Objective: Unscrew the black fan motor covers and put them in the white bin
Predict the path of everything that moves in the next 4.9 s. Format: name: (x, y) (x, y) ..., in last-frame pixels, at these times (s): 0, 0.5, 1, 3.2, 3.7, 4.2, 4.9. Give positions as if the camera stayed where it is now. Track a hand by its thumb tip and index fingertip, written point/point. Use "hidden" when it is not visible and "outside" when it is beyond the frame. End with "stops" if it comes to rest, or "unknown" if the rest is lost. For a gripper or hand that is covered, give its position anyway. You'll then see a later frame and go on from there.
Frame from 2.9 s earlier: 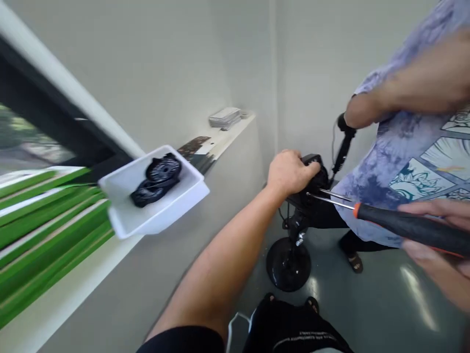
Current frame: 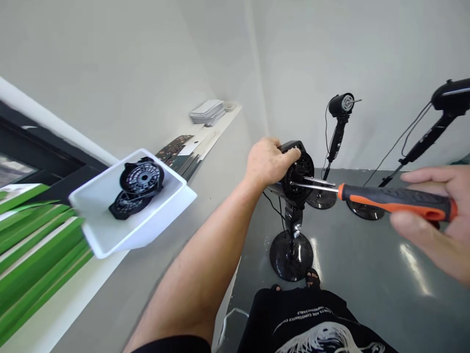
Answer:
orange and black screwdriver: (373, 197) (371, 201) (369, 204) hidden hidden (320, 222) (362, 234)

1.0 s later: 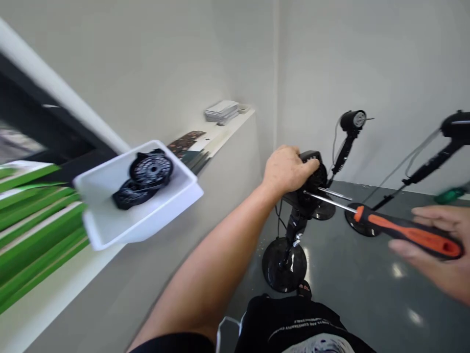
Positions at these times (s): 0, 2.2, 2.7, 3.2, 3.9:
orange and black screwdriver: (383, 224) hidden hidden (334, 237) (376, 255)

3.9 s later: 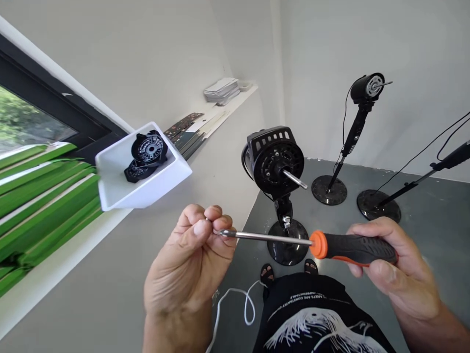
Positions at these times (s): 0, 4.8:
orange and black screwdriver: (322, 245) (370, 217)
small silver screw: (216, 231) (302, 170)
right hand: (371, 263)/(353, 234) (381, 239)/(393, 233)

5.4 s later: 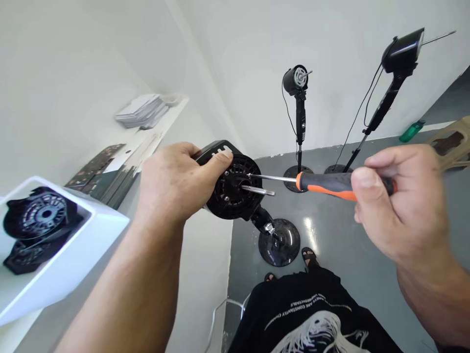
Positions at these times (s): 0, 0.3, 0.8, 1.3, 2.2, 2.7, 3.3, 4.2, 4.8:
orange and black screwdriver: (323, 183) (323, 184) (321, 186) (315, 186) (308, 164) (312, 173) (314, 178) (310, 167) (310, 170)
small silver screw: (249, 176) (248, 176) (242, 176) (236, 174) (238, 168) stops
right hand: (347, 181)/(366, 167) (343, 195)/(375, 167) (339, 197)/(356, 160) (322, 193)/(339, 160) (327, 168)/(346, 139) (322, 186)/(343, 133) (322, 188)/(338, 137) (329, 176)/(338, 132) (326, 176)/(336, 144)

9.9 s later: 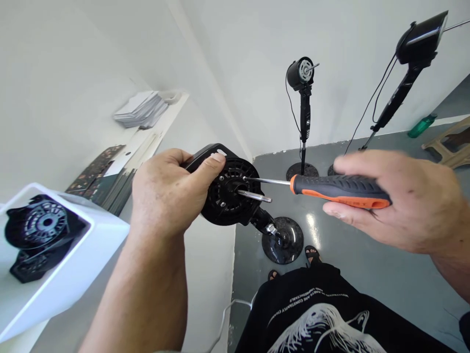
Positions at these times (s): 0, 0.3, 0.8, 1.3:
orange and black screwdriver: (317, 187) (315, 178) (316, 175) (393, 175)
small silver screw: (245, 178) (244, 178) (246, 179) (268, 187)
left hand: (219, 157)/(200, 174) (218, 155)/(201, 172) (224, 154)/(206, 171) (196, 205)/(175, 208)
right hand: (327, 199)/(332, 175) (326, 176)/(337, 176) (327, 193)/(348, 179) (406, 184)/(421, 181)

